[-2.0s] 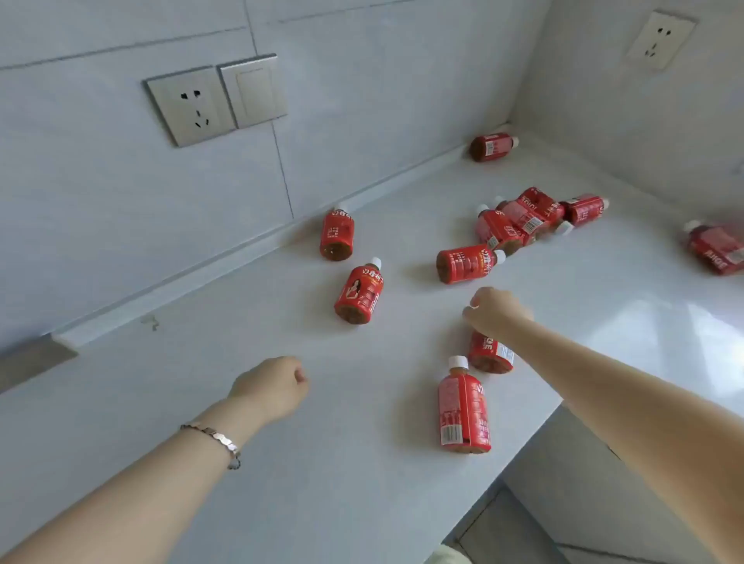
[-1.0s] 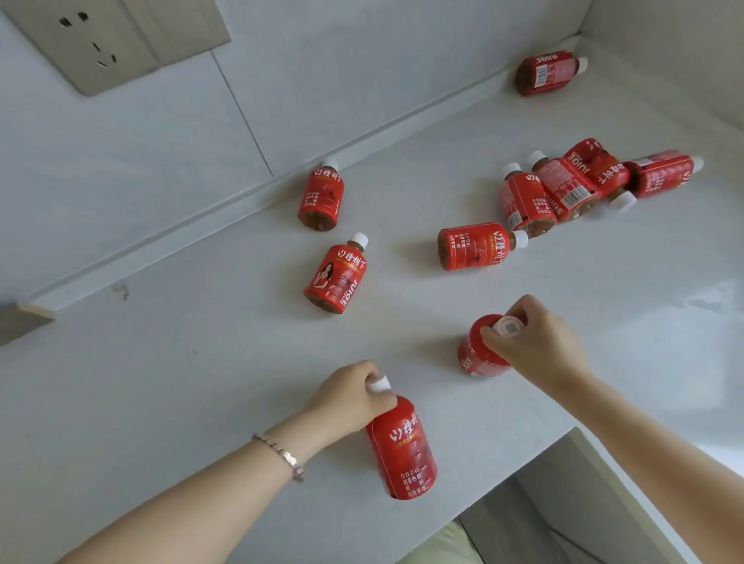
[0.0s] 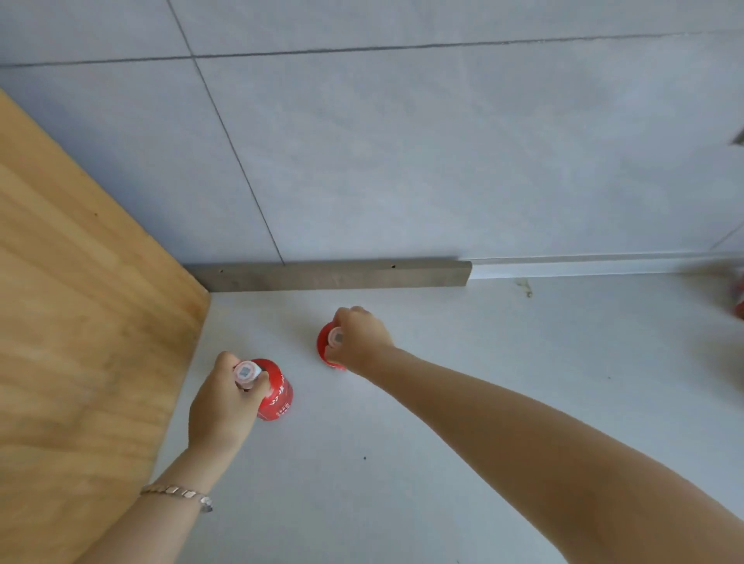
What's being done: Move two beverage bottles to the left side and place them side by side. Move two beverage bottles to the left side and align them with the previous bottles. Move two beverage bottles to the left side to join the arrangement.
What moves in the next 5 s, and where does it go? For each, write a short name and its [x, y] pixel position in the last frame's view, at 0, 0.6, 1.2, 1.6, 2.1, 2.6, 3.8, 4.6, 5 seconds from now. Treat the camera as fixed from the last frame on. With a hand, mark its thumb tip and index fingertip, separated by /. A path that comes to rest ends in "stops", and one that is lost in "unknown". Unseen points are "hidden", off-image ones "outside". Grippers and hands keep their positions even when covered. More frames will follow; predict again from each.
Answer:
red juice bottle with white cap: [267, 388] [249, 385] stops
red juice bottle with white cap: outside outside outside outside outside outside [203, 454] hidden hidden
red juice bottle with white cap: outside outside outside outside outside outside [290, 410] [293, 405] [293, 405]
left hand: [258, 373]/[243, 380] [406, 435]/[409, 444] outside outside outside outside [197, 452]/[176, 443] [578, 409]/[590, 417] outside
right hand: [332, 346]/[337, 325] [505, 443]/[502, 450] outside outside outside outside [267, 414]/[283, 393] outside/[735, 441] outside

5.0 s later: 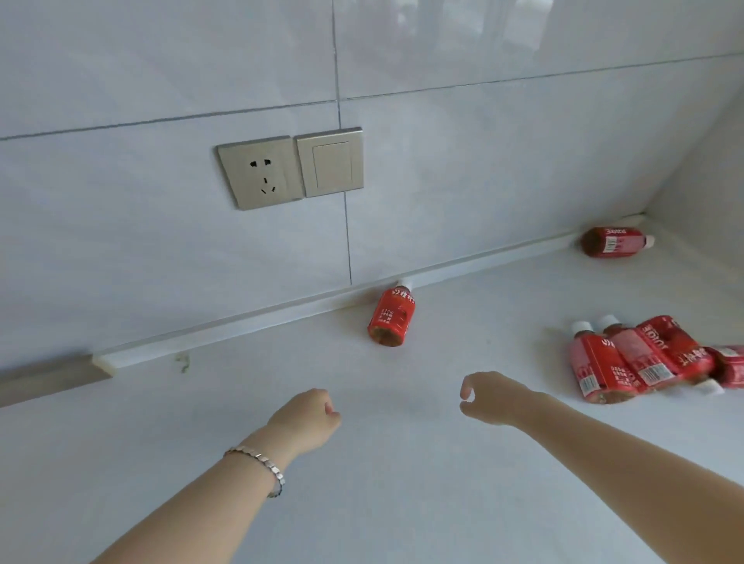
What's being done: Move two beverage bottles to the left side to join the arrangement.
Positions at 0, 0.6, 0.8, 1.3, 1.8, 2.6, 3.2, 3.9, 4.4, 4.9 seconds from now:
red juice bottle with white cap: [393, 314] [402, 306] [396, 339] [393, 367] [477, 397] [380, 463] outside outside stops
red juice bottle with white cap: [600, 365] [600, 365] [600, 365] [600, 365] [595, 368] [451, 397] outside outside stops
left hand: [332, 411]/[331, 420] [422, 312]/[400, 292] [413, 348]/[400, 315] [406, 342]/[388, 338] [502, 369]/[481, 363] [395, 444]/[369, 450] outside outside outside [476, 449]/[477, 454]
right hand: [464, 401]/[462, 394] [505, 354]/[498, 352] [499, 363]/[494, 364] [525, 406]/[518, 404] [577, 327]/[578, 324] [446, 386]/[451, 363] outside outside [194, 545]/[217, 512] [644, 455]/[639, 445]

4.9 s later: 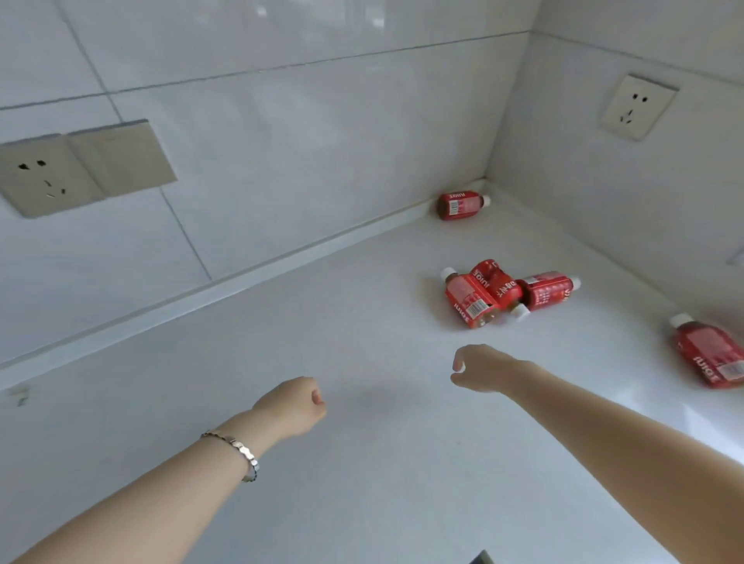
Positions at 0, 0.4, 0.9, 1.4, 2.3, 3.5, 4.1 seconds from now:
red juice bottle with white cap: [470, 299] [470, 299] [465, 311] [434, 317] [173, 469] outside outside
red juice bottle with white cap: [498, 285] [498, 285] [498, 285] [497, 286] [303, 402] outside outside
left hand: [318, 401]/[318, 405] [455, 301]/[438, 291] [453, 278]/[453, 284] [443, 302]/[429, 298] [173, 442]/[142, 451] outside outside
right hand: [454, 372]/[458, 366] [545, 337]/[543, 335] [546, 332]/[542, 331] [509, 313]/[513, 306] [280, 396]/[288, 381] outside [125, 520]/[151, 507]

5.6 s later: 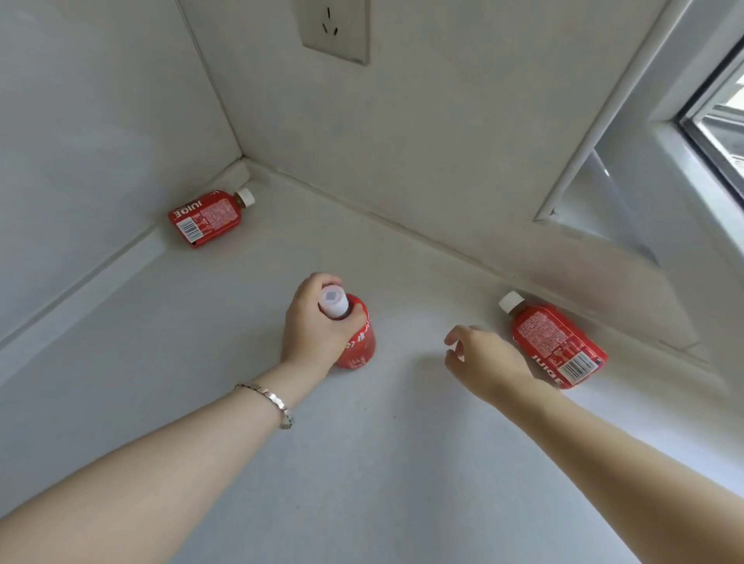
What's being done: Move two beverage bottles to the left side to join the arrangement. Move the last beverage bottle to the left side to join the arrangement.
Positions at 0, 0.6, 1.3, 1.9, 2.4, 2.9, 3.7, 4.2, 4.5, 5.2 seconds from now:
red juice bottle with white cap: [350, 330] [369, 340] outside hidden hidden hidden hidden hidden hidden hidden
red juice bottle with white cap: [555, 342] [539, 334] outside hidden hidden hidden hidden hidden hidden hidden
left hand: [360, 307]/[348, 290] [377, 301]/[357, 293] outside unknown
right hand: [449, 348]/[445, 337] [509, 318]/[501, 307] [282, 556]/[317, 521] unknown

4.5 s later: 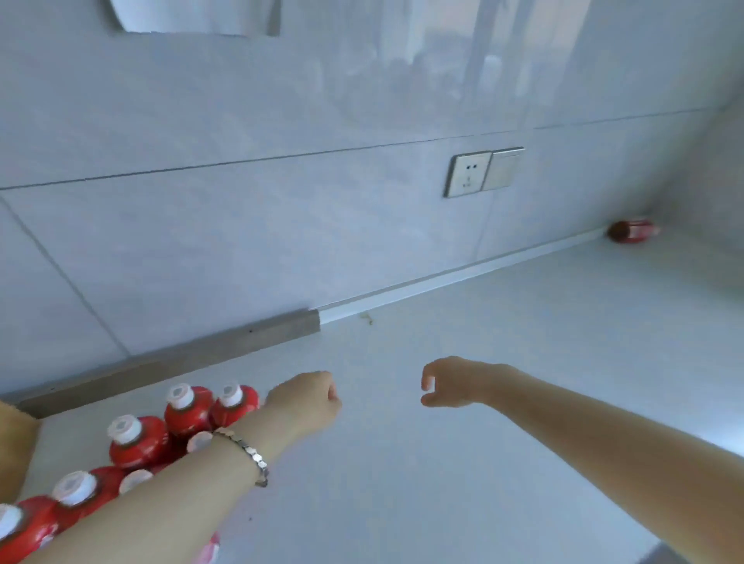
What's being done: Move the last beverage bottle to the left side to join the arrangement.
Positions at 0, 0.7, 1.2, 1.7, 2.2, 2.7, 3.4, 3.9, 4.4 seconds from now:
red juice bottle with white cap: [632, 231] [632, 231] [632, 231] [632, 231] [633, 241] [655, 248] [598, 336] [472, 392] [301, 462]
left hand: [335, 394]/[336, 399] [650, 348]/[642, 354] [629, 290]/[630, 293] [613, 251]/[613, 256] [614, 247]/[612, 252] [621, 265]/[622, 269] [523, 370]/[537, 372] [395, 490]/[395, 498] outside
right hand: [422, 393]/[424, 385] outside/[742, 355] [726, 302]/[722, 309] [671, 250]/[665, 250] [656, 239]/[653, 238] [670, 243]/[677, 250] [609, 307]/[621, 304] [478, 371]/[490, 361] [282, 444]/[320, 438]

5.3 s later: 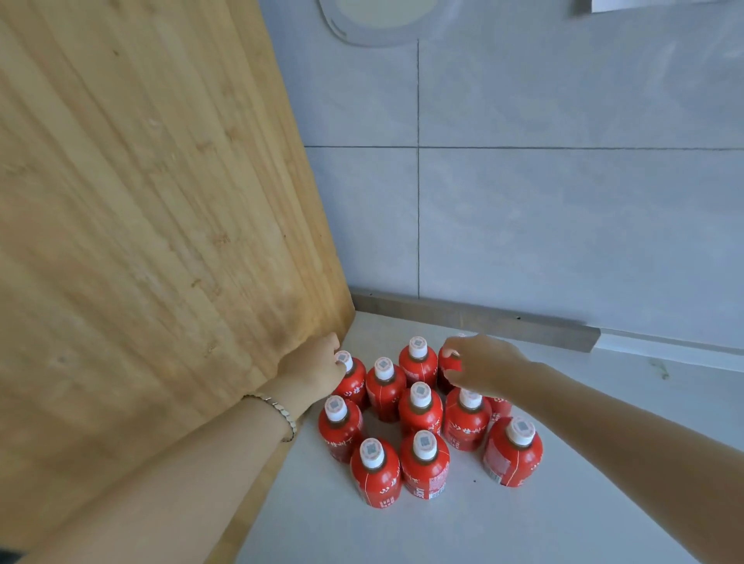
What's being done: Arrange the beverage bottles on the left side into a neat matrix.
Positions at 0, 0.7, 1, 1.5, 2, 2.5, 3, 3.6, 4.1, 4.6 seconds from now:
red juice bottle with white cap: [386, 387] [386, 387] [386, 387] [386, 387] [386, 387] [386, 387] [386, 387] [386, 387] [378, 373] [363, 334]
red juice bottle with white cap: [450, 369] [450, 369] [450, 369] [450, 369] [450, 357] [433, 317] stops
red juice bottle with white cap: [421, 409] [421, 409] [421, 409] [421, 409] [421, 409] [421, 409] [421, 409] [421, 409] [414, 407] [397, 344]
red juice bottle with white cap: [496, 407] [496, 407] [496, 407] [496, 407] [496, 407] [496, 407] [490, 378] [466, 320] stops
red juice bottle with white cap: [350, 378] [370, 313] [379, 306] [372, 303] stops
red juice bottle with white cap: [418, 362] [413, 360] [408, 337] [402, 312] [405, 309] [406, 312] [406, 312] [400, 307] stops
left hand: [338, 351]/[335, 346] [369, 302]/[362, 300] [381, 304]/[373, 294] [376, 303]/[371, 287] [407, 294]/[399, 272] [410, 306]/[398, 290] [410, 306]/[397, 290] [382, 329]/[383, 326] [383, 351]/[369, 346] [368, 319]/[356, 314]
right hand: [447, 364]/[441, 348] [409, 349]/[411, 334] [402, 321]/[411, 317] [391, 313]/[409, 294] [440, 345]/[451, 329] [431, 302]/[436, 292] [479, 353]/[492, 350] [466, 318]/[478, 311] [402, 392]/[413, 375] [391, 326]/[407, 324]

